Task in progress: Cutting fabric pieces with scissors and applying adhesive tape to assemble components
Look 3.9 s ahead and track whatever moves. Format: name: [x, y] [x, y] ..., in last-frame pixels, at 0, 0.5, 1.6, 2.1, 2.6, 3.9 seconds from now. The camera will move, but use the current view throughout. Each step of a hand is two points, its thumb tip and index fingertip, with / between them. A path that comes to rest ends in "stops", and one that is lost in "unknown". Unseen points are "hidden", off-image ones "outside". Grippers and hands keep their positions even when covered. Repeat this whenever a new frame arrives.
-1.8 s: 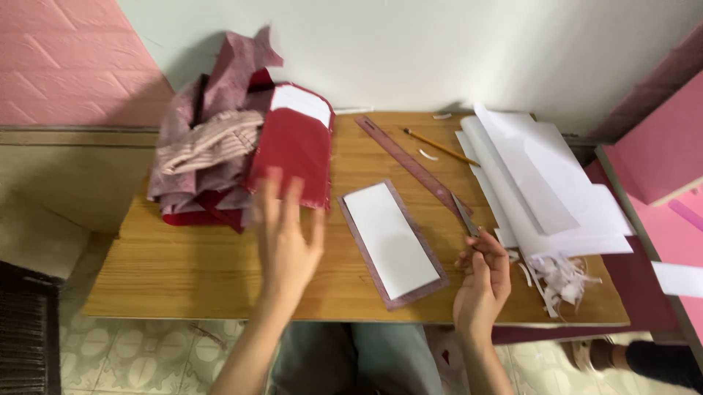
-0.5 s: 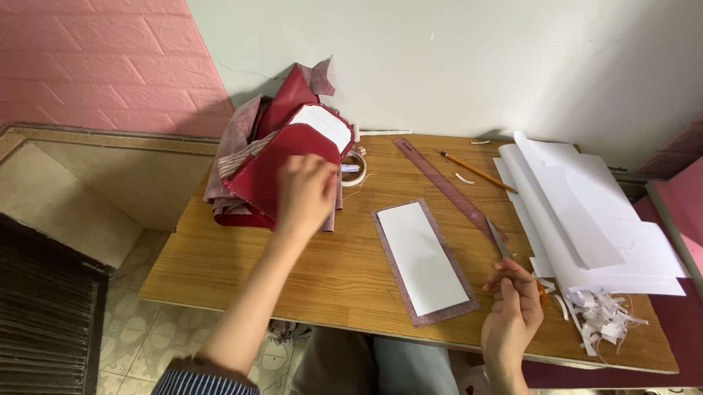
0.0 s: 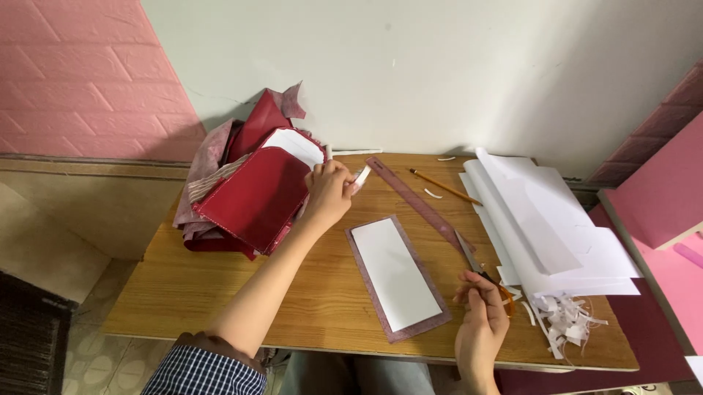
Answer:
white tape roll: [358, 180] [355, 152] [408, 216] [361, 198] [372, 208] [399, 217]
left hand: [353, 186]/[352, 185] [352, 154]/[356, 150] [399, 232]/[394, 224] [358, 204]/[359, 201] [365, 212]/[369, 209] [390, 225]/[394, 222]
right hand: [475, 292]/[469, 276] [474, 292]/[466, 276] [429, 223]/[427, 225] unknown

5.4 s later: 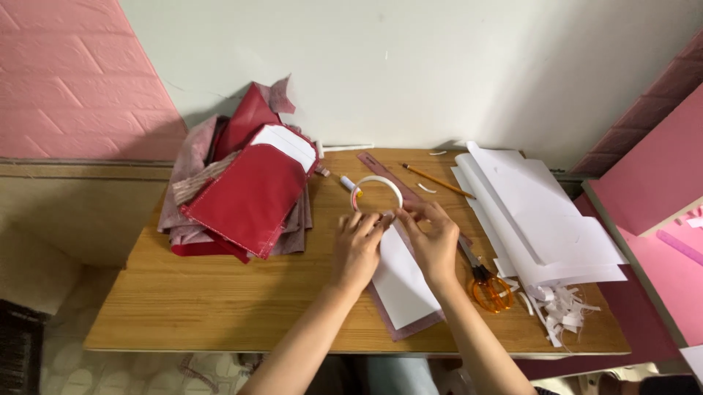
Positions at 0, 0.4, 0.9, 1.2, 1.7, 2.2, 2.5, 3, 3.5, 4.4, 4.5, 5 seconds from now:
white tape roll: [377, 199] [383, 202] [373, 195] [364, 200] [380, 206] [351, 170] [333, 173] [361, 181] [367, 182] [351, 178] [337, 178] [330, 190]
orange-handled scissors: [480, 271] [480, 271] [480, 271] [480, 271] [480, 263] [454, 202] [411, 204] [398, 212] [396, 217] [413, 199] [417, 198] [396, 208]
short white tape strip: hidden hidden hidden hidden hidden hidden hidden hidden hidden [410, 166] [407, 169] [374, 195]
left hand: [382, 229]/[391, 219] [392, 228]/[392, 225] [395, 214]/[386, 216] [389, 213]/[378, 214] [382, 211]/[385, 208] [364, 185]/[363, 183] [337, 178]/[340, 175] [365, 191]/[368, 189] [366, 192]/[370, 190] [357, 190]/[360, 187] [353, 194]/[354, 188] [367, 195]/[365, 193]
right hand: [398, 210]/[405, 206] [404, 206]/[411, 206] [416, 209]/[421, 209] [448, 210]/[449, 206] [488, 284]/[497, 285] [443, 204]/[451, 197] [393, 218]/[411, 212] [384, 232]/[407, 228] [383, 232]/[404, 234] [395, 216]/[410, 208] [406, 217]/[419, 199] [417, 229]/[415, 197]

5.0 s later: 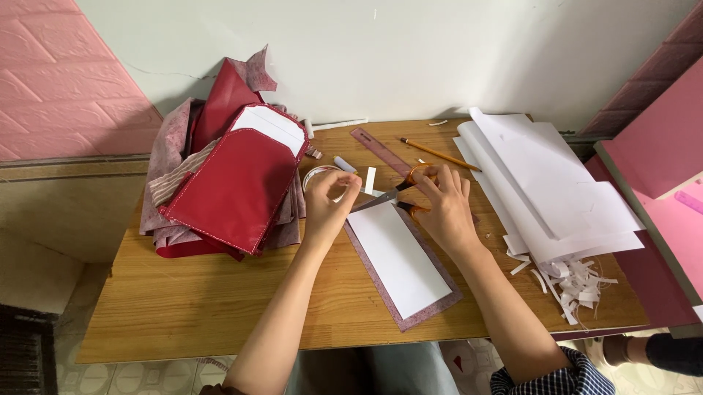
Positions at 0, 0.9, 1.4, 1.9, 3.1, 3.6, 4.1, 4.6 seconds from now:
orange-handled scissors: [395, 194] [393, 198] [418, 183] [383, 209] stops
short white tape strip: [370, 180] [372, 188] [334, 156] [348, 162] [345, 162] [358, 168] stops
left hand: [363, 182]/[360, 180] [367, 194]/[366, 192] [331, 165]/[332, 164] [346, 170]/[344, 166] [345, 168]/[344, 165] [359, 178]/[358, 173] stops
right hand: [420, 213]/[415, 180] [418, 208]/[410, 185] [416, 208]/[420, 184] [371, 219]/[385, 240] [367, 222]/[393, 233] [365, 225]/[392, 233] [368, 222]/[396, 232] [371, 221]/[396, 234]

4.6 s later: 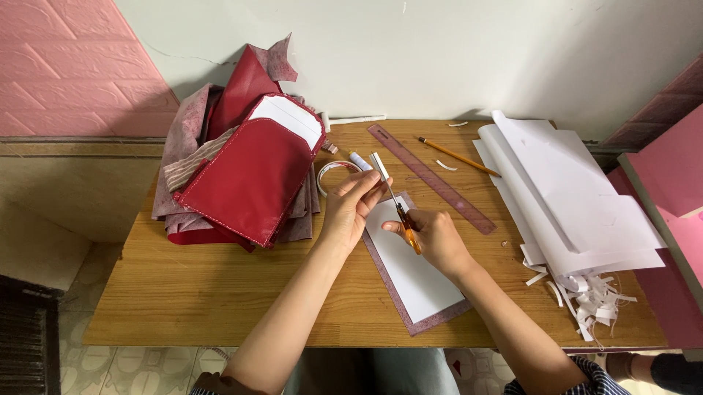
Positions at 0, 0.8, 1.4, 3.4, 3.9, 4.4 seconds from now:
orange-handled scissors: [402, 214] [403, 212] [468, 181] [462, 176] stops
short white tape strip: [379, 167] [380, 167] [376, 170] [435, 184] [428, 177] [388, 183]
left hand: [377, 175]/[375, 170] [380, 176]/[378, 172] [359, 167]/[375, 174] unknown
right hand: [387, 223]/[412, 238] [384, 221]/[413, 233] [457, 207]/[486, 186] [445, 181]/[443, 181] [434, 196]/[436, 182] [393, 243]/[397, 195]

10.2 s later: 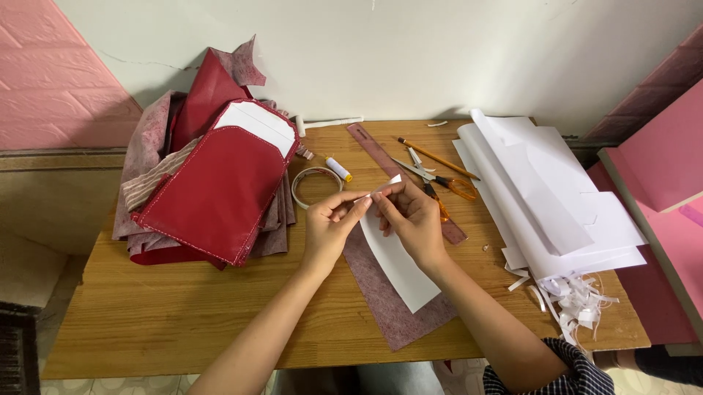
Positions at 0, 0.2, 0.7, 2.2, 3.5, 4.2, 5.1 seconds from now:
white rectangular paper piece: [399, 248] [398, 248] [390, 250] [362, 257] [361, 265] [360, 265] [358, 256]
left hand: [366, 203]/[364, 194] [365, 202]/[365, 193] [355, 202]/[357, 195] [355, 201]/[353, 187] [370, 208]/[368, 197] [369, 208]/[367, 199] [355, 198]/[351, 188]
right hand: [374, 197]/[378, 199] [372, 198]/[376, 200] [401, 180]/[410, 192] [382, 193]/[381, 195] [391, 200]/[390, 202] [389, 201]/[388, 204] [395, 188]/[391, 175]

